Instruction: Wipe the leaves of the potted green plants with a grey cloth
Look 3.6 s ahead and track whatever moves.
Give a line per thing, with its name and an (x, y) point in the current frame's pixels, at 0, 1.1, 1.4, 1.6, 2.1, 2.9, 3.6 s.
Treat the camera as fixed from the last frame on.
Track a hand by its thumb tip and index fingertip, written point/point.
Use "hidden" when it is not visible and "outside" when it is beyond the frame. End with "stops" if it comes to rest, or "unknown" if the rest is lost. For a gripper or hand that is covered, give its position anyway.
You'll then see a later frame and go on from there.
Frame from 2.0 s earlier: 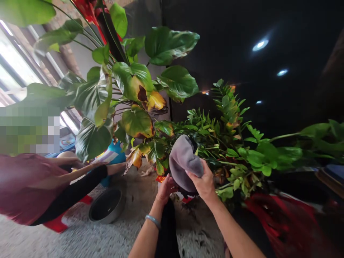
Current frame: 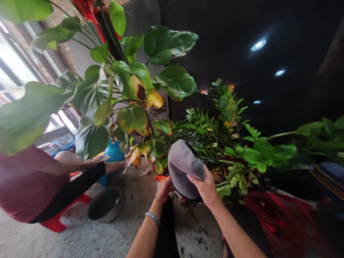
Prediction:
grey cloth: (185, 168) (195, 188) (198, 185) (197, 179) (189, 184) (200, 189) (197, 197)
right hand: (189, 177)/(191, 170) (197, 187)/(198, 181) (202, 184)/(203, 176) (201, 179)/(202, 175) (192, 187)/(192, 179) (202, 192)/(203, 185) (198, 210)/(195, 197)

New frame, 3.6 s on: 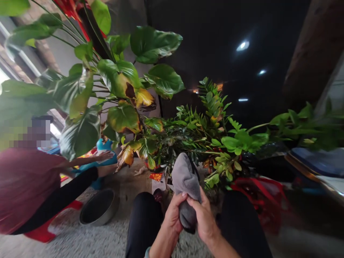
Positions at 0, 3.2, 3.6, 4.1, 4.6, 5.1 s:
grey cloth: (186, 186) (211, 184) (215, 182) (204, 186) (194, 183) (190, 187)
left hand: (188, 193)/(184, 191) (203, 191)/(205, 170) (211, 186)/(209, 171) (200, 186)/(199, 169) (190, 185)/(187, 168) (182, 192)/(180, 172)
right hand: (187, 197)/(185, 186) (217, 166)/(218, 166) (222, 162)/(218, 164) (220, 165)/(219, 165) stops

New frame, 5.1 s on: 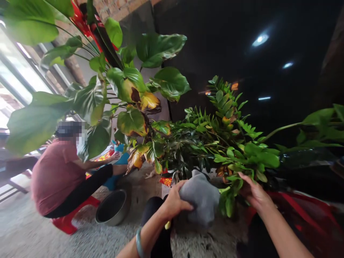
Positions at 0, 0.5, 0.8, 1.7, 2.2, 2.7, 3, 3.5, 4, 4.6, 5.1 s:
grey cloth: (199, 197) (181, 195) (164, 154) (176, 172) (184, 165) (195, 164) (192, 175) (193, 179) (176, 176) (185, 193) (182, 182)
left hand: (191, 202)/(188, 179) (177, 196)/(175, 182) (167, 164)/(160, 155) (173, 184)/(168, 168) (181, 177)/(174, 159) (188, 177)/(182, 156) (187, 182)/(186, 164) (186, 187)/(187, 168) (174, 183)/(169, 170) (180, 195)/(175, 180) (179, 186)/(173, 174)

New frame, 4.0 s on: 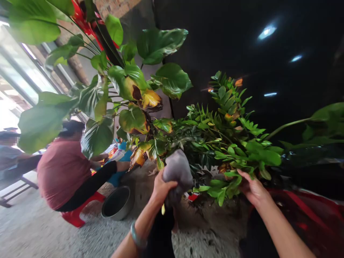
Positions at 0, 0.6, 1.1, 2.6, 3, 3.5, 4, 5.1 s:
grey cloth: (178, 173) (187, 190) (183, 179) (232, 186) (206, 151) (201, 149) (190, 138) (177, 169)
left hand: (176, 180)/(171, 167) (182, 191)/(177, 177) (181, 183)/(175, 171) (223, 191)/(225, 170) (205, 160)/(199, 144) (200, 159)/(196, 144) (190, 151)/(183, 136) (177, 173)/(170, 163)
right hand: (235, 170)/(238, 169) (237, 171)/(238, 169) (237, 170)/(239, 169) (235, 174)/(239, 177) (235, 170)/(236, 171) stops

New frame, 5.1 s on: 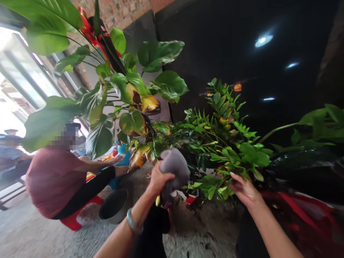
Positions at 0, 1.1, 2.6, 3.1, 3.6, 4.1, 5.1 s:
grey cloth: (174, 171) (190, 183) (213, 193) (210, 184) (189, 171) (179, 161) (170, 161)
left hand: (174, 174)/(167, 165) (186, 185)/(181, 170) (207, 198)/(205, 176) (204, 191)/(201, 173) (188, 178)/(182, 165) (180, 171)/(173, 159) (170, 169)/(163, 161)

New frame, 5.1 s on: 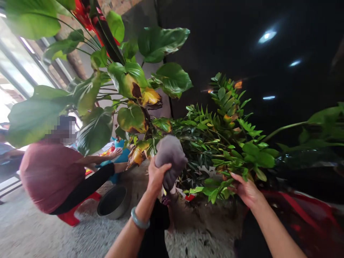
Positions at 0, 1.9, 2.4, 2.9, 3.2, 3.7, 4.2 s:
grey cloth: (170, 158) (219, 165) (206, 178) (211, 186) (191, 151) (178, 149) (165, 151)
left hand: (171, 167)/(164, 159) (213, 170)/(208, 152) (199, 181)/(198, 162) (196, 190)/(204, 174) (187, 164)/(183, 149) (177, 161)/(170, 149) (165, 156)/(156, 151)

